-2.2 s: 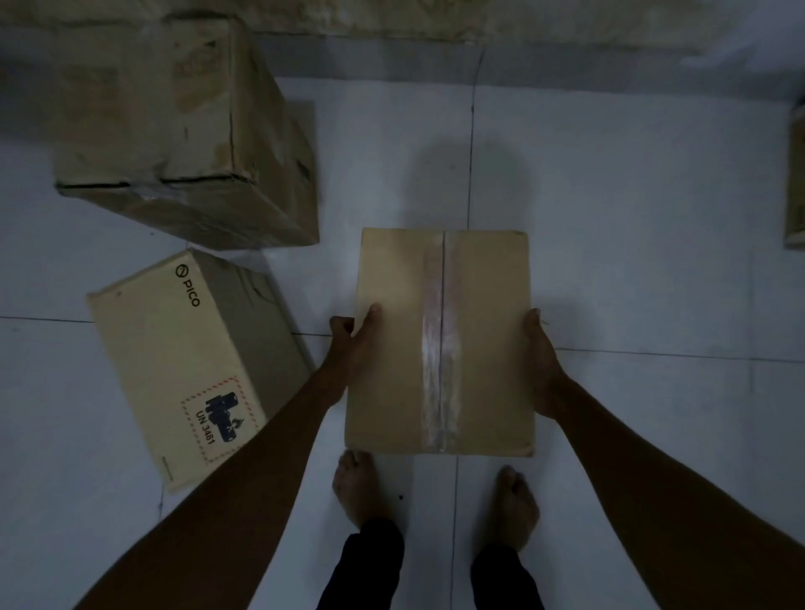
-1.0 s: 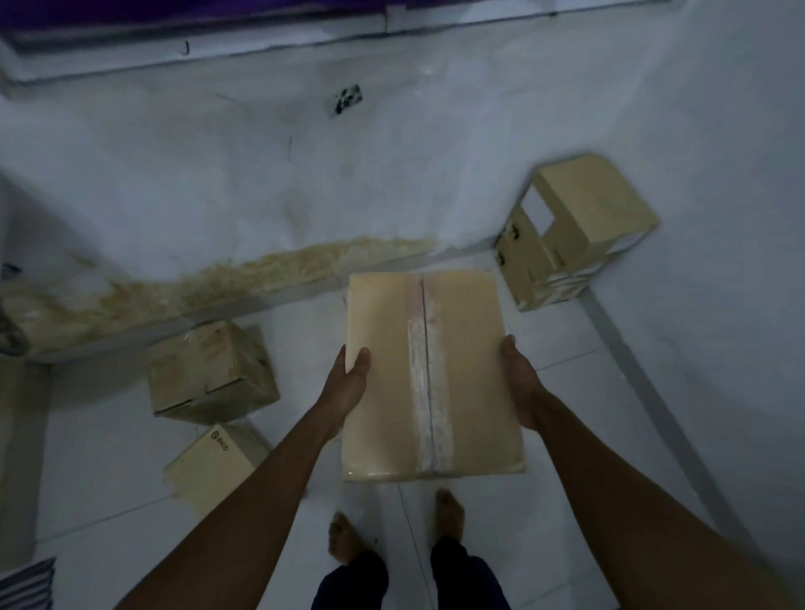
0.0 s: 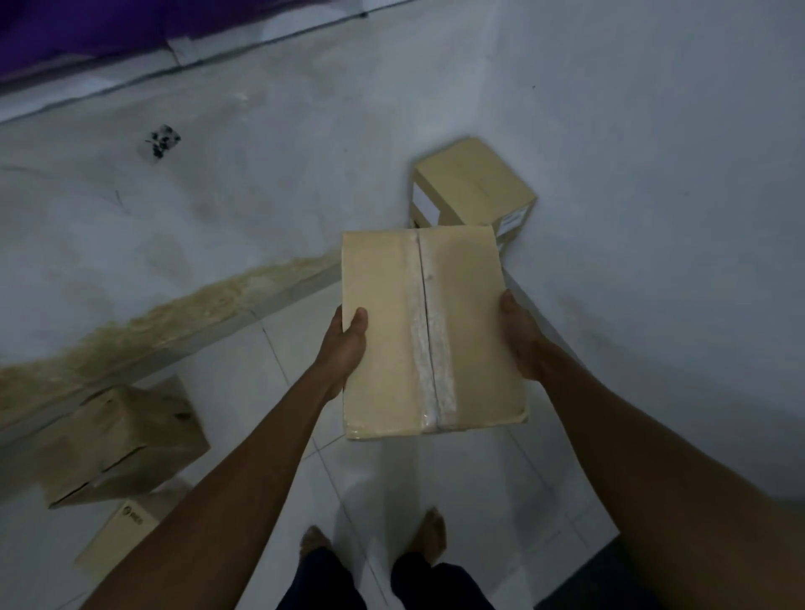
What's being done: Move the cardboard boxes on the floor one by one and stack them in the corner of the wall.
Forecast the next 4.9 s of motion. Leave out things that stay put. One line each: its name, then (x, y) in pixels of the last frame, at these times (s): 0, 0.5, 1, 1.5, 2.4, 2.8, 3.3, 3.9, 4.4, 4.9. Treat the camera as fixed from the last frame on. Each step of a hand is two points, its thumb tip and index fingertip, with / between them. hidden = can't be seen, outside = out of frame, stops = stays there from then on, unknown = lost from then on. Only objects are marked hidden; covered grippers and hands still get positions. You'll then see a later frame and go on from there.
plain cardboard box with taped seam: (430, 331) (457, 285) (474, 246) (480, 200) (470, 170) (469, 166) (473, 171) (470, 161) stops
left hand: (361, 303)/(357, 300) (396, 242)/(388, 246) (419, 189)/(414, 196) (443, 143)/(435, 153) (449, 128)/(434, 148) (447, 131)/(433, 147) (450, 142)/(442, 151) (435, 173)/(421, 187) (397, 234)/(388, 248) (341, 343)/(334, 356)
right hand: (508, 284)/(492, 304) (527, 236)/(513, 247) (539, 182)/(531, 204) (542, 120)/(533, 146) (504, 102)/(506, 114) (499, 121)/(513, 103) (499, 133)/(513, 111) (484, 148)/(498, 131) (464, 191)/(479, 170) (437, 261)/(452, 237)

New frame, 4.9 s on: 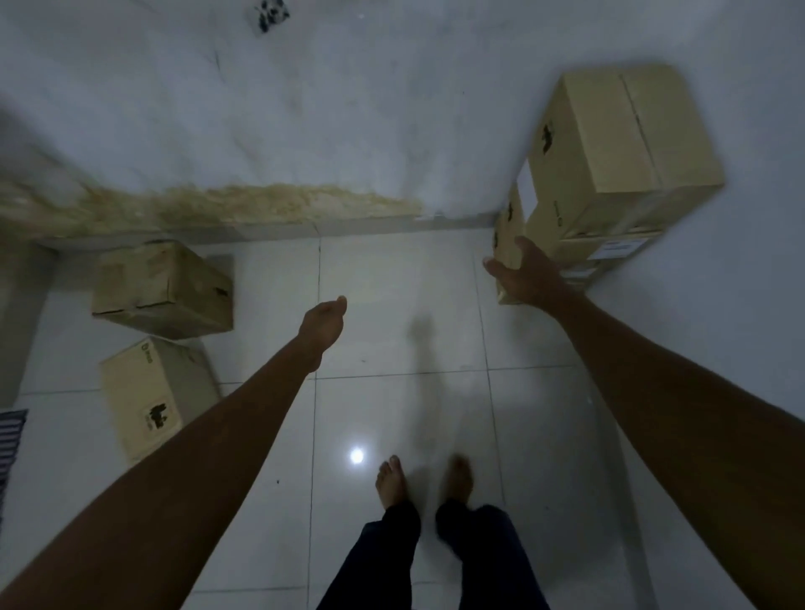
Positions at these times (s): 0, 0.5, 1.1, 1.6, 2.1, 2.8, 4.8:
worn cardboard box marked "empty": (163, 289) (163, 289) (163, 289) (163, 289) (163, 289) (163, 289) (281, 367)
left hand: (343, 298)/(336, 307) (288, 359)/(285, 364) (153, 405)/(162, 409) (53, 396)/(57, 402) (73, 340)/(74, 350) (101, 286)/(88, 291) (205, 353)/(225, 361)
right hand: (484, 257)/(520, 237) (441, 291)/(474, 265) (303, 316)/(341, 288) (206, 324)/(252, 305) (180, 287)/(219, 276) (172, 275)/(198, 272) (276, 327)/(272, 342)

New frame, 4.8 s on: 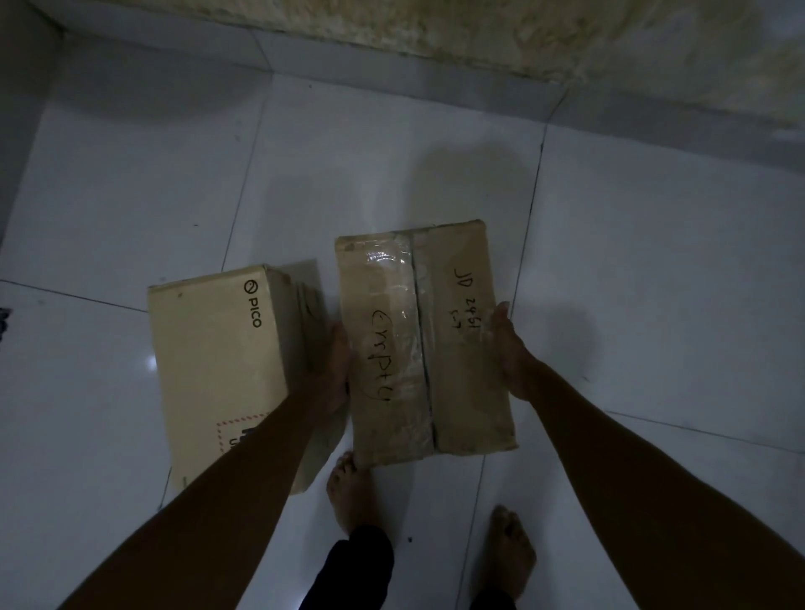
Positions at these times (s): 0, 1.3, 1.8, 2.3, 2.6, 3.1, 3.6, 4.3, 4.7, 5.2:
worn cardboard box marked "empty": (425, 342) outside hidden hidden hidden hidden hidden hidden hidden hidden

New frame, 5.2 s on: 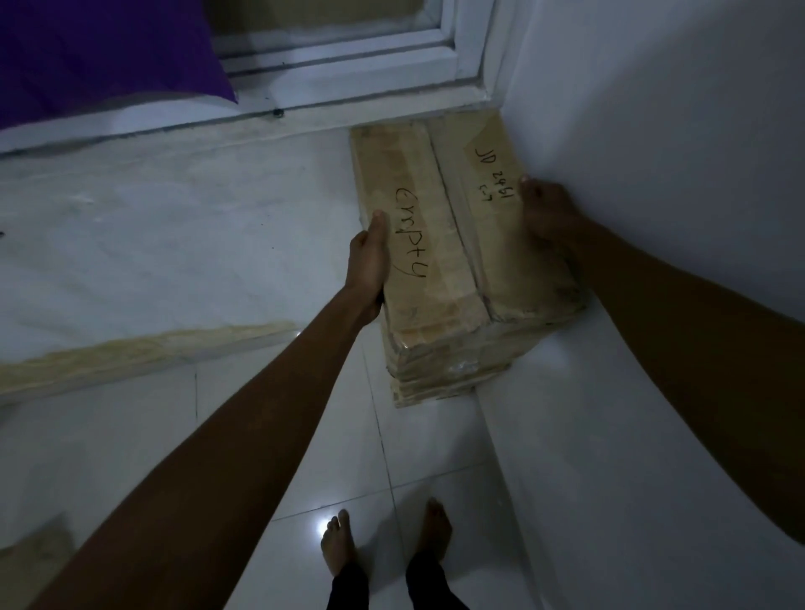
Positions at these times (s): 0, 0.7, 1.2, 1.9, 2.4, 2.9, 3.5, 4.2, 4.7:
worn cardboard box marked "empty": (463, 236) (460, 235) (437, 257) stops
PICO cardboard box with torn pale patch: (31, 562) (31, 562) (31, 562) (31, 562) (31, 562) (31, 562) (31, 562) (31, 562) outside
left hand: (380, 212)/(404, 228) (310, 295)/(316, 310) (163, 422)/(182, 416) outside/(37, 598) outside outside outside outside outside
right hand: (526, 179)/(516, 205) (523, 192)/(531, 227) (431, 293)/(465, 274) (230, 548)/(233, 605) outside outside outside outside/(3, 596) outside

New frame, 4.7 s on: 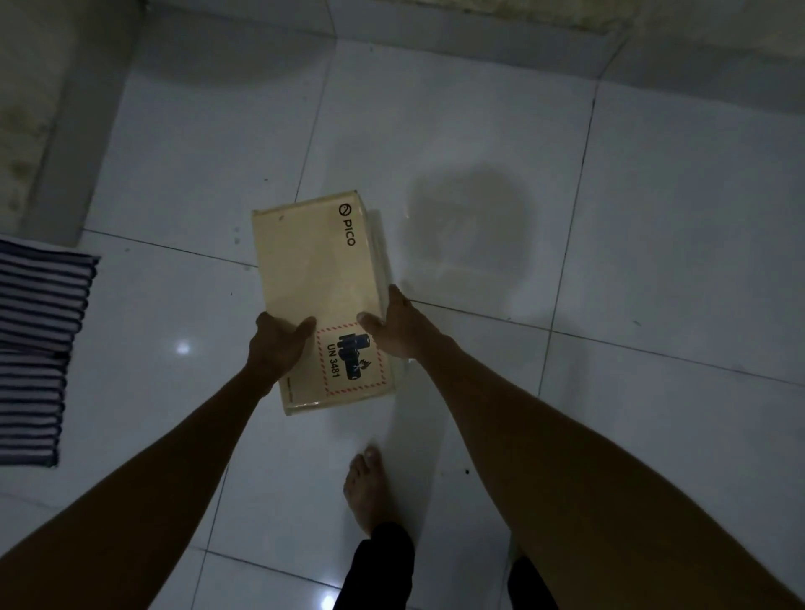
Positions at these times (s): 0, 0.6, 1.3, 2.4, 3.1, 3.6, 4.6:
PICO cardboard box with torn pale patch: (322, 302) (436, 344) (476, 358) (664, 440) hidden hidden hidden
left hand: (313, 316)/(284, 318) (380, 322)/(379, 345) (368, 339)/(343, 362) (564, 360)/(517, 369) unknown
right hand: (354, 318)/(379, 297) (479, 313)/(495, 331) (605, 324)/(581, 356) outside unknown

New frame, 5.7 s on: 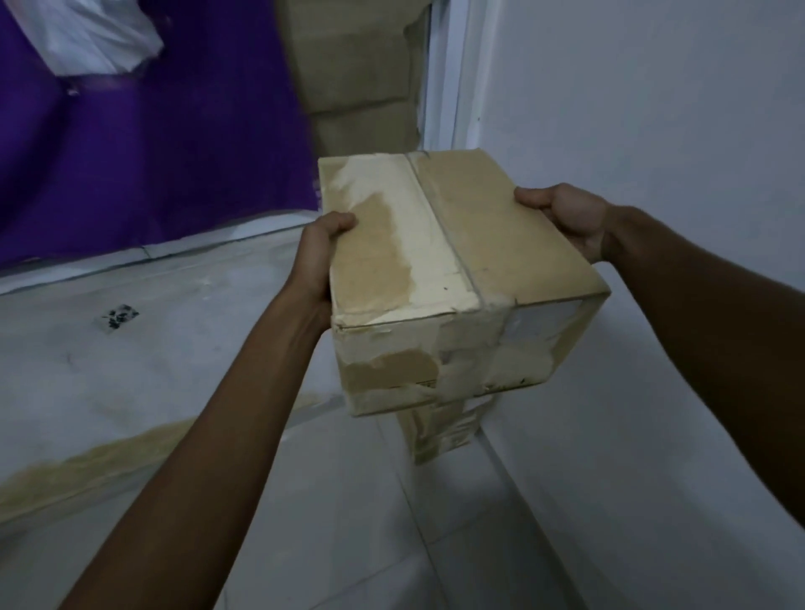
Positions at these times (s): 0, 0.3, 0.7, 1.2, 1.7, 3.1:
PICO cardboard box with torn pale patch: (453, 270) (474, 242) (481, 219) (472, 205) (467, 209) (471, 220)
left hand: (363, 224)/(386, 224) (394, 207)/(397, 207) (411, 185)/(407, 188) (409, 178)/(405, 175) (413, 179)/(402, 174) (436, 199)/(403, 191)
right hand: (518, 193)/(497, 224) (530, 174)/(515, 202) (527, 144)/(525, 170) (517, 132)/(520, 148) (504, 147)/(514, 158) (537, 227)/(558, 206)

